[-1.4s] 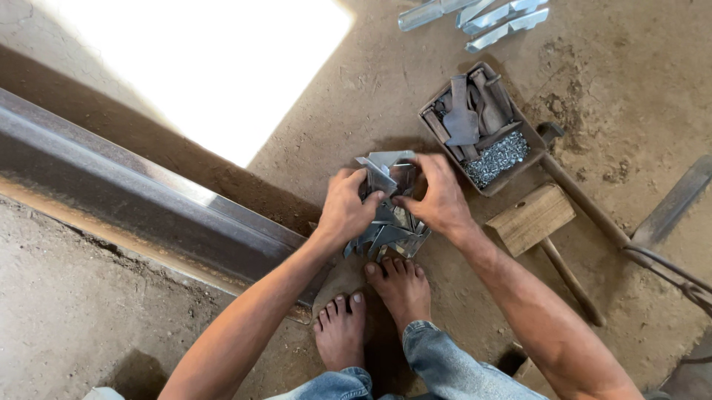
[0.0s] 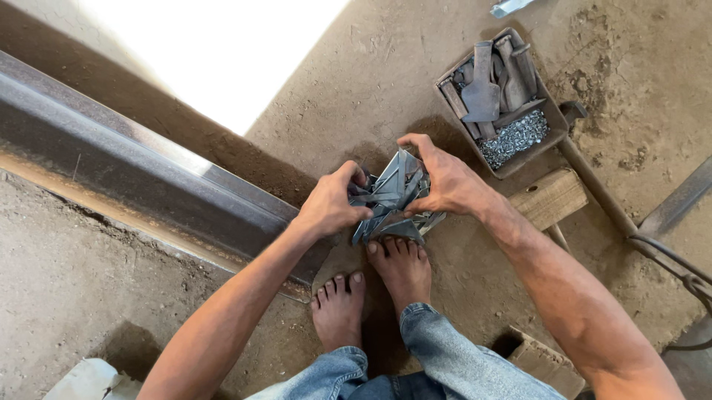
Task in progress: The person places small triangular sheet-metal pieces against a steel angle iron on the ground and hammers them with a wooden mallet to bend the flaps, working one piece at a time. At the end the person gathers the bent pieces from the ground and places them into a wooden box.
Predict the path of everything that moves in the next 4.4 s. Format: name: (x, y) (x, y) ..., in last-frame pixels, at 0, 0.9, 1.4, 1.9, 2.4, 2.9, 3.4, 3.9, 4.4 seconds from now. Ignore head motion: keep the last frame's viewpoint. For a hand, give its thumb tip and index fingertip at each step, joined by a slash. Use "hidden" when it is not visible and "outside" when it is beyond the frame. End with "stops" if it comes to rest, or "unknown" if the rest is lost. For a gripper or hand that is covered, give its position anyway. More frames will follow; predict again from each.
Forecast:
bunch of bent triangular sheet-metal pieces: (393, 201) (405, 200) (405, 199) (407, 198) (411, 200) (398, 188) (336, 126) (325, 133) (339, 150)
single bent triangular sheet-metal piece: hidden hidden hidden hidden hidden hidden (383, 199) (404, 200) (401, 190)
left hand: (367, 215)/(356, 183) (397, 216)/(388, 183) (396, 210)/(379, 181) (402, 206)/(387, 176) (404, 205)/(386, 183) (395, 187)/(375, 169) (324, 133)/(300, 118) (310, 141)/(288, 127) (325, 164)/(303, 156)
right hand: (407, 215)/(404, 144) (416, 219)/(419, 154) (409, 216)/(438, 132) (409, 215)/(427, 141) (408, 215)/(421, 139) (425, 180)/(460, 131) (405, 219)/(415, 189) (392, 210)/(405, 189) (392, 199)/(403, 188)

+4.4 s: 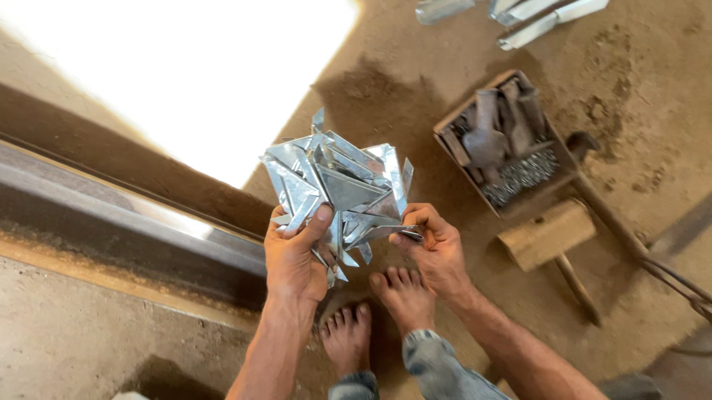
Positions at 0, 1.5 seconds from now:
bunch of bent triangular sheet-metal pieces: (338, 192) outside
left hand: (325, 210)/(303, 199) outside

